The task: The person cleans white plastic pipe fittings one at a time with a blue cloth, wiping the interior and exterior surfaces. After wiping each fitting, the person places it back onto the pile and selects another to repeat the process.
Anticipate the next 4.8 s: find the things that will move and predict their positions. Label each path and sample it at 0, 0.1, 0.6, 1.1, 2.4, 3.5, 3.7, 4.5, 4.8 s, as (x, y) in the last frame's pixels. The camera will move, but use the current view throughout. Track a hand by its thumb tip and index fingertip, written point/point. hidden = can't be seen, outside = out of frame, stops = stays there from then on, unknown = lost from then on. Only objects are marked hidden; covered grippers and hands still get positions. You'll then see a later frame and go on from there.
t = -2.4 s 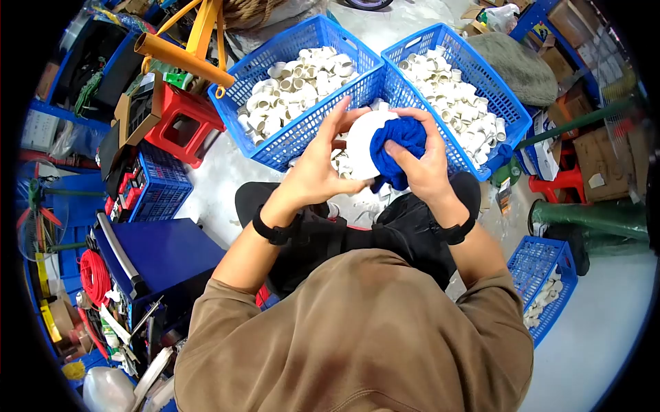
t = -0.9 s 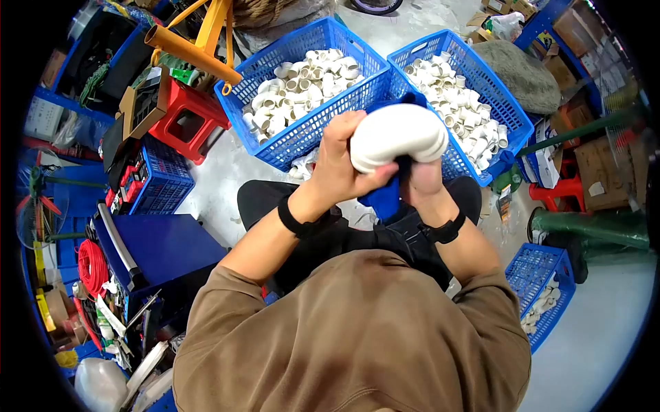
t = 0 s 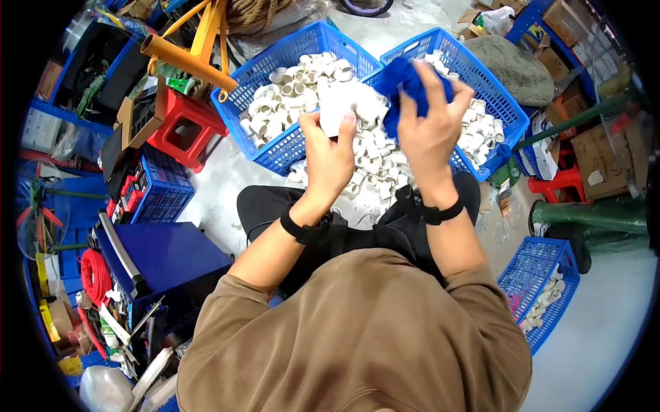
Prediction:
blue cloth: (405, 88) (415, 78) (386, 156) (342, 110) (381, 144) (407, 144) (397, 141) (384, 138) (380, 137)
white curved plastic pipe fitting: (349, 103) (355, 108) (324, 101) (338, 93) (252, 97) hidden hidden hidden hidden
left hand: (351, 111)/(329, 113) (351, 116)/(335, 117) (304, 109)/(326, 120) (305, 102)/(326, 109) (232, 103)/(254, 103) (319, 155)/(316, 157) (319, 172)/(317, 173) (309, 171)/(299, 162) (329, 170)/(325, 167)
right hand: (409, 93)/(418, 61) (409, 88)/(405, 61) (390, 162)/(385, 158) (349, 131)/(337, 109) (384, 132)/(387, 115) (414, 129)/(429, 129) (406, 138)/(417, 125) (393, 125)/(396, 129) (389, 123)/(392, 127)

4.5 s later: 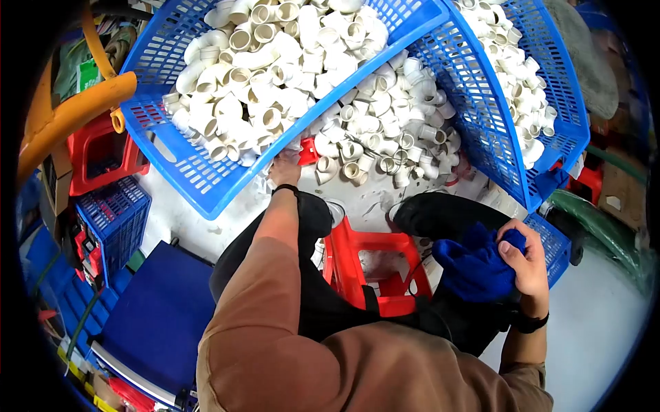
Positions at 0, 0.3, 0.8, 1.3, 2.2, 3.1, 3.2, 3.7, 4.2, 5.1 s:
blue cloth: (478, 263) (470, 250) (474, 247) (487, 236) (479, 247) (534, 400) (571, 370) (601, 334) (566, 373) (548, 397)
white curved plastic pipe fitting: hidden hidden hidden hidden hidden (571, 356) (552, 370) (579, 337) (596, 344) (544, 404)
left hand: (297, 162)/(279, 148) (330, 168)/(323, 162) (264, 170)/(261, 176) (276, 169)/(264, 162) (288, 173)/(278, 175) (529, 368)/(542, 352) (535, 362)/(548, 349) (569, 328)/(582, 307) (581, 349)/(596, 322) (545, 399)/(572, 382)
right hand: (501, 243)/(500, 241) (492, 225)/(492, 226) (494, 227)/(495, 225) (510, 230)/(516, 221) (494, 253)/(512, 225) (540, 378)/(557, 395) (580, 358)/(598, 351) (575, 358)/(597, 341) (586, 368)/(605, 333) (529, 406)/(576, 390)

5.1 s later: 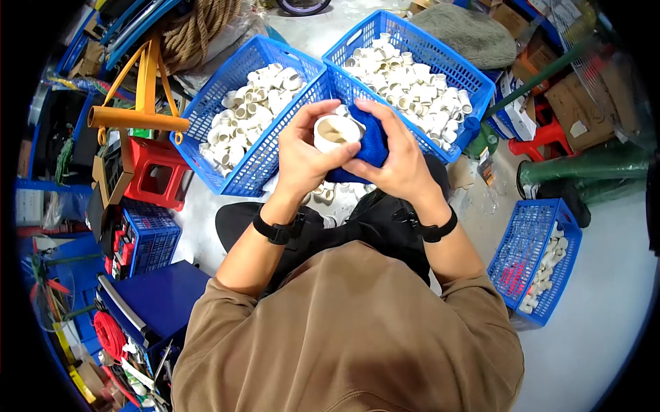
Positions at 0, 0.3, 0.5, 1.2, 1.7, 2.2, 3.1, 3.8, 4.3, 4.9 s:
blue cloth: (367, 144) (347, 178) (351, 177) (357, 186) (365, 202) (370, 202) (366, 171) (366, 183) (380, 166) (397, 160)
white curved plastic pipe fitting: (337, 133) (328, 133) (326, 139) (338, 148) (340, 165) (342, 174) (342, 145) (333, 174) (211, 139) hidden
left hand: (360, 145)/(339, 104) (340, 137)/(318, 104) (323, 132)/(323, 131) (345, 137)/(344, 144) (346, 149)/(345, 156) (345, 152)/(349, 157) (353, 180)/(344, 135) (332, 204)/(341, 175) (210, 132)/(217, 134) (296, 143)/(299, 146)
right hand: (346, 159)/(362, 104) (333, 163)/(346, 127) (337, 150)/(348, 132) (358, 134)/(371, 148) (344, 183)/(352, 166) (352, 187)/(353, 174) (366, 142)/(367, 135) (362, 143)/(356, 137) (390, 133)/(380, 131) (418, 138)/(408, 121)

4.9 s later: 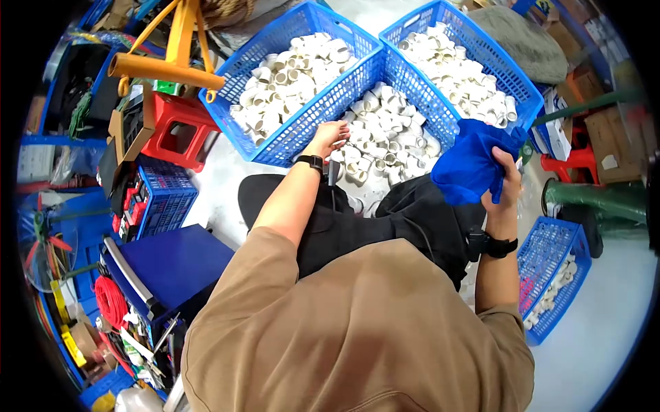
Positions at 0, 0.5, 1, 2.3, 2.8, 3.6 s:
blue cloth: (470, 163) (480, 155) (461, 144) (435, 123) (444, 127) (440, 116)
left hand: (346, 119)/(348, 123) (343, 148)/(341, 150) (338, 167)/(332, 163) (335, 162)/(327, 159) (340, 170)/(330, 160) (341, 176)/(335, 173)
right hand: (497, 147)/(486, 125) (512, 146)/(489, 130) (485, 129)/(473, 122) (456, 109)/(443, 109) (462, 114)/(451, 117) (458, 104)/(446, 108)

